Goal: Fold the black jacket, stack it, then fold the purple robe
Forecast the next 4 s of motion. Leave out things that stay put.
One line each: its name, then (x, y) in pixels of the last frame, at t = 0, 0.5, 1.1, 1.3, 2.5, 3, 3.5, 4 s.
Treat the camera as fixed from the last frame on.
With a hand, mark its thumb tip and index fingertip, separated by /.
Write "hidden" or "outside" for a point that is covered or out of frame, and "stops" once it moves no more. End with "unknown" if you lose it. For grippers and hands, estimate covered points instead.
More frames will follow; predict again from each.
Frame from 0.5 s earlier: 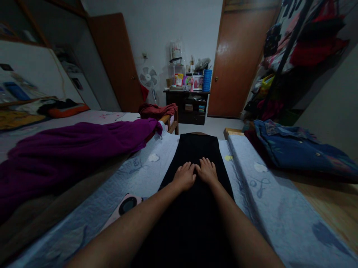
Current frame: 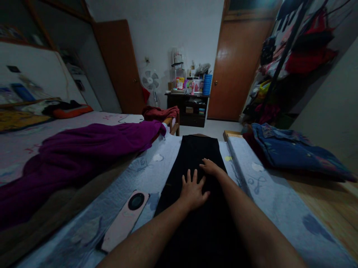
right hand: (200, 165)/(202, 160) (202, 161)/(206, 154) (205, 158)/(210, 151) (207, 161)/(211, 155) (208, 185)/(212, 177) (212, 205)/(215, 191) (213, 227)/(215, 207) (212, 239)/(211, 218)

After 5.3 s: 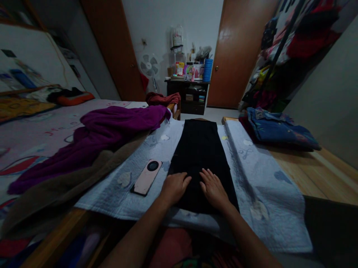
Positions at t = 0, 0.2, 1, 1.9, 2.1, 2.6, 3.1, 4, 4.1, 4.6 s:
left hand: (189, 178)/(188, 173) (180, 164)/(178, 157) (175, 163)/(173, 160) (171, 187)/(171, 175) (169, 191)/(171, 180) (177, 182)/(175, 173) (181, 187)/(184, 179) (201, 178)/(206, 175) (203, 180)/(205, 175) (205, 188)/(212, 185)

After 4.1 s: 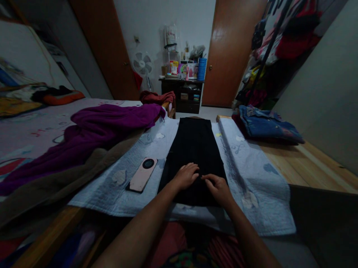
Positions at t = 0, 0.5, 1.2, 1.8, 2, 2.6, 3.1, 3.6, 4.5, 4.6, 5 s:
left hand: (197, 175)/(200, 170) (200, 182)/(206, 179) (198, 169)/(199, 168) (187, 163)/(186, 166) (183, 164)/(183, 165) (187, 169)/(188, 167) (198, 192)/(207, 181) (177, 175)/(176, 165) (184, 184)/(186, 176) (184, 184)/(186, 176) (182, 180)/(185, 173)
right hand: (207, 179)/(201, 177) (212, 181)/(208, 173) (228, 176)/(226, 168) (216, 186)/(213, 180) (216, 186)/(213, 180) (217, 186)/(212, 181) (227, 179)/(223, 170) (198, 184)/(195, 170) (215, 169)/(213, 166) (216, 169)/(214, 166) (204, 178)/(202, 170)

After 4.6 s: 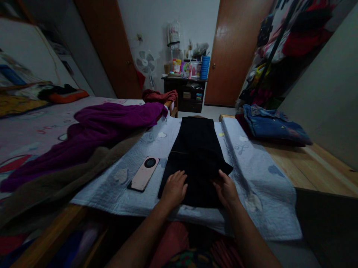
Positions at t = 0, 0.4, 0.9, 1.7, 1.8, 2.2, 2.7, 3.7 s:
left hand: (185, 185)/(188, 177) (184, 181)/(187, 174) (183, 185)/(184, 175) (206, 187)/(206, 174) (201, 181)/(203, 172) (179, 164)/(179, 163) (174, 164)/(173, 161) (171, 165)/(170, 160)
right hand: (219, 170)/(216, 167) (206, 179)/(205, 171) (213, 184)/(208, 171) (209, 176)/(208, 163) (211, 174)/(209, 164) (203, 182)/(204, 176) (207, 184)/(203, 178) (201, 182)/(196, 180)

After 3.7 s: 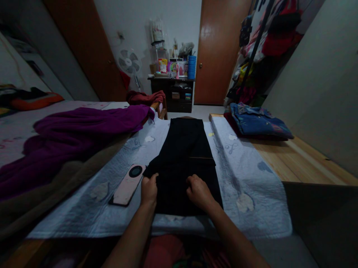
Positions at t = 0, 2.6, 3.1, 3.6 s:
right hand: (192, 187)/(187, 185) (206, 160)/(208, 153) (194, 166)/(194, 156) (192, 168)/(190, 157)

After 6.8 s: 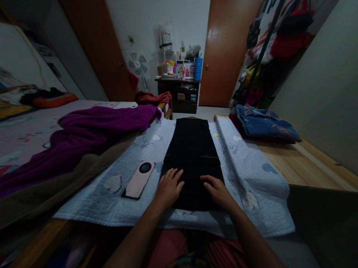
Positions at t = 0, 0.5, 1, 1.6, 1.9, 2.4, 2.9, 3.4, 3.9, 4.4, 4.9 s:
left hand: (182, 181)/(183, 170) (182, 182)/(183, 171) (174, 169)/(170, 163) (200, 199)/(206, 187) (189, 191)/(187, 170) (185, 196)/(197, 178) (196, 183)/(199, 180) (202, 184)/(204, 173) (202, 186)/(203, 170) (202, 186)/(203, 172) (195, 176)/(194, 163)
right hand: (204, 182)/(199, 178) (200, 170)/(203, 159) (201, 185)/(199, 173) (220, 170)/(218, 167) (218, 182)/(222, 168) (210, 182)/(208, 172) (201, 190)/(200, 180) (207, 176)/(207, 166) (199, 159)/(197, 151) (196, 154)/(197, 146) (195, 167)/(198, 155)

